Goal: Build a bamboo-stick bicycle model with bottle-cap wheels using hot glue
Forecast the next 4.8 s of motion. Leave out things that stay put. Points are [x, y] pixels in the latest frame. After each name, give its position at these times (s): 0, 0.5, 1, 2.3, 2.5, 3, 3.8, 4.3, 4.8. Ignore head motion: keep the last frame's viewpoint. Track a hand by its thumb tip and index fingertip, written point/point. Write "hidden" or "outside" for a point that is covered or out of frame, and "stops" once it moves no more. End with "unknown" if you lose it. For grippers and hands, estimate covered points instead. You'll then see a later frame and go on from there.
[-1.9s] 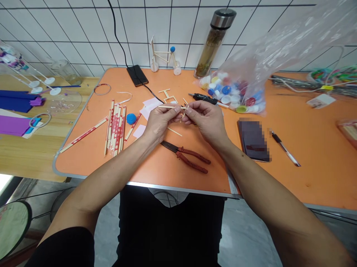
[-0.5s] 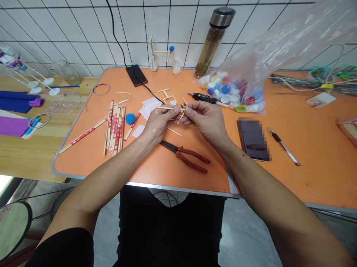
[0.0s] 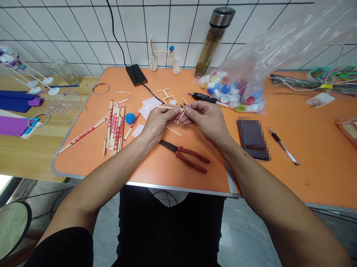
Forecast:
long bamboo stick: [170, 108] [169, 107] [169, 108] [171, 108] [172, 105] [177, 100] [175, 104] stops
left hand: [185, 105]/[180, 110] [187, 106]/[180, 111] [187, 105]/[179, 111] [187, 106]/[180, 110] [184, 105]/[179, 106] [184, 117]/[184, 121] stops
right hand: [182, 108]/[183, 111] [180, 108]/[183, 112] [179, 110]/[182, 112] [180, 110]/[184, 114] [182, 108]/[187, 112] [188, 104]/[190, 109] [184, 105]/[188, 110] stops

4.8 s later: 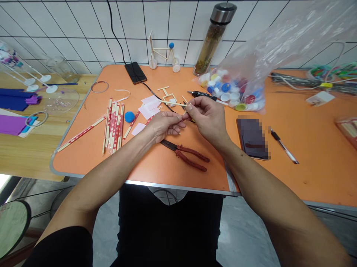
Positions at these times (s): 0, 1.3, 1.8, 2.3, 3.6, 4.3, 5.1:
long bamboo stick: [174, 103] [175, 104] [174, 104] [176, 112] [173, 113] [167, 106] [167, 94]
short bamboo stick: [185, 112] [186, 112] [187, 114] [183, 118] [180, 120] [184, 130] [184, 130]
left hand: [183, 116]/[186, 119] [185, 116]/[185, 120] [174, 108]/[175, 97] [178, 114]/[178, 113] [178, 115]/[175, 117] [175, 109]/[172, 111] [174, 101]/[167, 103]
right hand: [183, 104]/[188, 109] [183, 104]/[188, 109] [183, 104]/[188, 109] [176, 109]/[182, 115] [178, 110]/[181, 117] [198, 110]/[197, 115] [208, 103]/[208, 107]

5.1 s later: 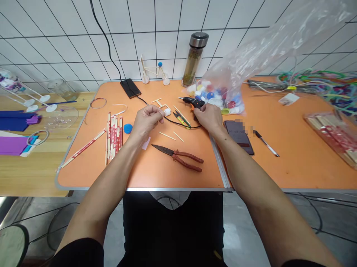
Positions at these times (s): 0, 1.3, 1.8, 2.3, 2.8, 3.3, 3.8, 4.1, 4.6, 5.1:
short bamboo stick: [178, 136] [178, 136] [178, 136] [178, 136] [178, 136] [178, 136] [178, 136] [178, 136] [178, 136] [176, 128]
black hot glue gun: [195, 103] [195, 88] [191, 92] [190, 93] [189, 93] [188, 95] [204, 92] [204, 100] [198, 107] [198, 107]
left hand: [167, 113]/[161, 115] [162, 105]/[157, 109] [161, 104]/[157, 108] [162, 105]/[157, 108] [162, 104]/[157, 108] [162, 104]/[157, 107] [162, 104]/[158, 108] [165, 106]/[159, 109] stops
right hand: [198, 111]/[198, 114] [189, 102]/[184, 113] [188, 105]/[183, 115] [187, 105]/[184, 118] [187, 104]/[187, 120] [187, 104]/[185, 119] [201, 93]/[200, 104] [200, 98]/[202, 108] [184, 134]/[184, 137] [182, 129]/[179, 131]

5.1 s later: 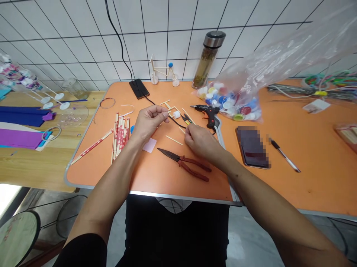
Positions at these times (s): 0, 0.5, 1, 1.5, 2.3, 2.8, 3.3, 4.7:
long bamboo stick: [168, 111] [172, 115] [174, 120] stops
short bamboo stick: [184, 132] [184, 121] [180, 123] [180, 123] [177, 125] stops
left hand: [176, 112]/[168, 115] [177, 118]/[172, 119] [179, 122]/[174, 122] [177, 123]/[174, 123] [176, 123]/[174, 124] [175, 124]/[174, 125] stops
right hand: [189, 134]/[186, 136] [180, 125]/[182, 125] [176, 125]/[179, 127] [177, 126]/[178, 128] [175, 127]/[176, 128] stops

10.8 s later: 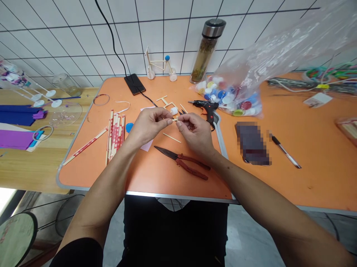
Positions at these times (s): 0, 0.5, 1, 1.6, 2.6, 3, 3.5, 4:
long bamboo stick: [172, 120] [172, 119] [172, 118] [170, 118] [172, 117] [173, 117] [171, 113] [175, 113]
short bamboo stick: [177, 121] [178, 120] [179, 119] [179, 118] [179, 117] [179, 117] [179, 112] [184, 113]
left hand: [175, 121]/[172, 121] [172, 124]/[171, 123] [172, 122]/[165, 119] [174, 122]/[166, 109] [174, 120]/[170, 119] [174, 120]/[170, 120] [178, 116]/[169, 116] [183, 117]/[170, 117]
right hand: [177, 122]/[177, 124] [178, 121]/[178, 123] [179, 120]/[179, 122] [180, 120]/[179, 122] [180, 120]/[180, 122] [180, 121]/[180, 122] [179, 122]/[179, 126] [186, 118]/[184, 121]

